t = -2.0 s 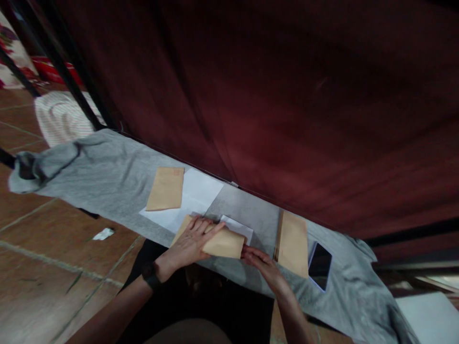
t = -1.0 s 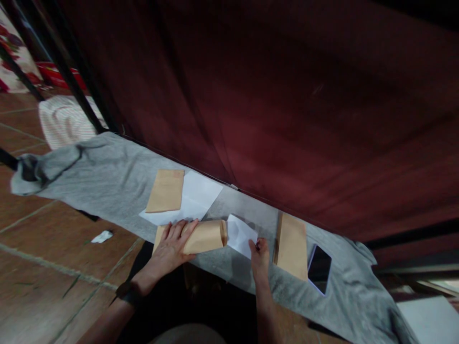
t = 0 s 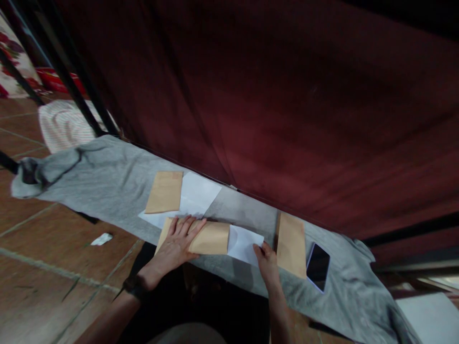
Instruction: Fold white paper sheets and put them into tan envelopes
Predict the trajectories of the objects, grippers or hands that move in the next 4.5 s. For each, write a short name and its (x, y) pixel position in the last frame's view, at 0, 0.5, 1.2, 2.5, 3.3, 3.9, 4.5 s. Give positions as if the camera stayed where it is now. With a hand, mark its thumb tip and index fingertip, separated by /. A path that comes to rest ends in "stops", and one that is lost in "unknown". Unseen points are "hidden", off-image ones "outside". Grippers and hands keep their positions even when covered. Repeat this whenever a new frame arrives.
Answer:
tan envelope: (195, 237) (211, 238) (215, 240) (220, 240) (222, 238) (226, 228) (236, 228)
left hand: (197, 251)/(204, 221) (212, 253)/(221, 223) (216, 259)/(227, 225) (220, 257)/(233, 227) (219, 254)/(233, 225) (221, 245)/(221, 247) (231, 240)/(231, 234)
right hand: (255, 245)/(252, 245) (249, 241)/(245, 246) (249, 240)/(242, 243) (245, 247)/(244, 242) (246, 246)/(244, 241) (243, 245)/(242, 241) (243, 251)/(243, 248)

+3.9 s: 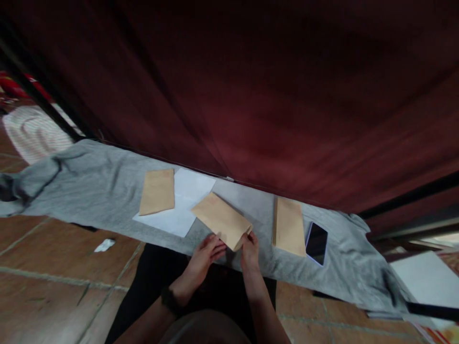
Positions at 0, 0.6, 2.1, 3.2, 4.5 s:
tan envelope: (222, 220) (232, 218) (237, 221) stops
left hand: (219, 237)/(219, 238) (228, 231)/(228, 225) (225, 231)/(226, 218) (248, 214)/(252, 204) (233, 254)/(241, 244)
right hand: (241, 234)/(240, 229) (241, 239)/(242, 236) (251, 237)/(253, 226) (244, 238)/(242, 227) (238, 225)/(236, 213)

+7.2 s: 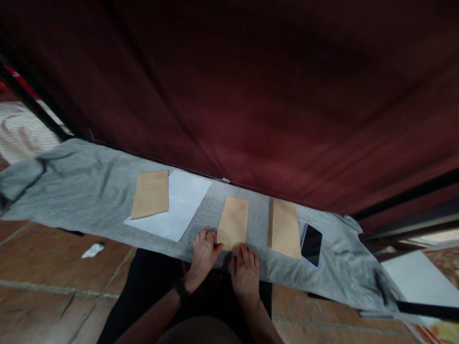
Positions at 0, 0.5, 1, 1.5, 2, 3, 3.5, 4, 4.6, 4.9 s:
tan envelope: (233, 223) (234, 211) (225, 224) (224, 225) (226, 229) (224, 226) (236, 223) (285, 224) (285, 227) (284, 228)
left hand: (218, 244)/(215, 240) (243, 239)/(241, 239) (239, 242)/(244, 230) (229, 224)/(232, 211) (225, 220)/(230, 208) (236, 283)/(244, 260) (223, 278)/(234, 264) unknown
right hand: (237, 259)/(236, 247) (242, 245)/(237, 239) (238, 249)/(234, 261) (231, 251)/(241, 235) (240, 254)/(245, 239) (251, 243)/(249, 235) (257, 240)/(256, 242) (301, 240)/(301, 244) (292, 247)/(300, 245) (258, 241)/(259, 236)

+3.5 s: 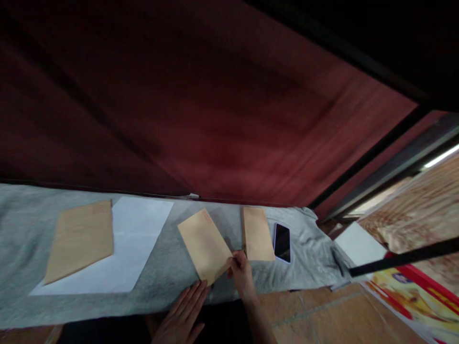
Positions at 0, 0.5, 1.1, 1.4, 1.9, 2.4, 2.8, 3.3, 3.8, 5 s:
tan envelope: (205, 245) (256, 231) (256, 234) stops
white paper sheet: (118, 245) (118, 245) (117, 245) (120, 239) (167, 262) (196, 257) (197, 256) stops
right hand: (231, 257)/(230, 259) (272, 243)/(273, 247) (265, 253)/(272, 248) (231, 258)/(233, 251) (209, 263)/(209, 258) (222, 260)/(224, 246) (201, 263)/(198, 249) (214, 268)/(220, 248) (208, 242)/(206, 230) (231, 293)/(219, 275)

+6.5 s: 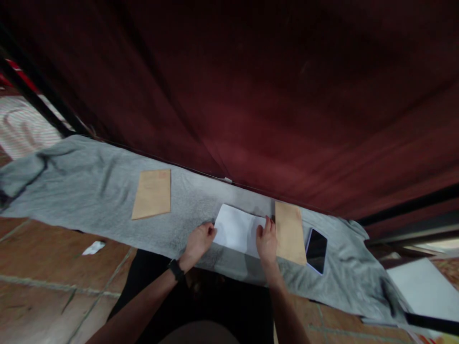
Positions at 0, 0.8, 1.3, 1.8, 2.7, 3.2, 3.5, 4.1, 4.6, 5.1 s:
left hand: (213, 229)/(214, 234) (239, 235)/(244, 223) (237, 236)/(245, 221) (228, 229)/(231, 215) (236, 233)/(242, 219) (225, 228)/(227, 213) (217, 229)/(216, 214) (228, 246)/(231, 231) (218, 245)/(218, 229) (223, 245)/(225, 225)
right hand: (261, 226)/(265, 217) (245, 237)/(243, 225) (238, 229)/(238, 218) (241, 232)/(248, 220) (238, 228)/(240, 217) (246, 232)/(252, 220) (250, 239)/(259, 226) (239, 251)/(243, 236) (258, 244)/(263, 235) (262, 233)/(260, 239)

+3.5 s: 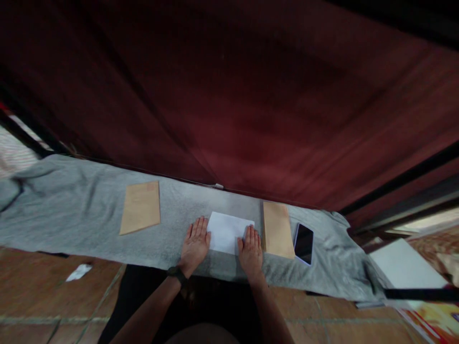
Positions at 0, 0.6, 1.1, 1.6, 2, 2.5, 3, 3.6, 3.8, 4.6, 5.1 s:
white paper sheet: (229, 233) (229, 232) (229, 232) (232, 230) (227, 228) (221, 225) (220, 229) stops
left hand: (208, 235)/(207, 220) (220, 250)/(223, 235) (211, 250)/(210, 235) (215, 249)/(216, 230) unknown
right hand: (241, 240)/(249, 227) (231, 253)/(234, 238) (249, 244)/(253, 235) (250, 233)/(249, 239) (247, 216)/(241, 215) (240, 232)/(239, 234) (231, 230)/(231, 220) (221, 233)/(225, 220) (227, 234)/(233, 221) (220, 247)/(222, 231) (224, 257)/(230, 239)

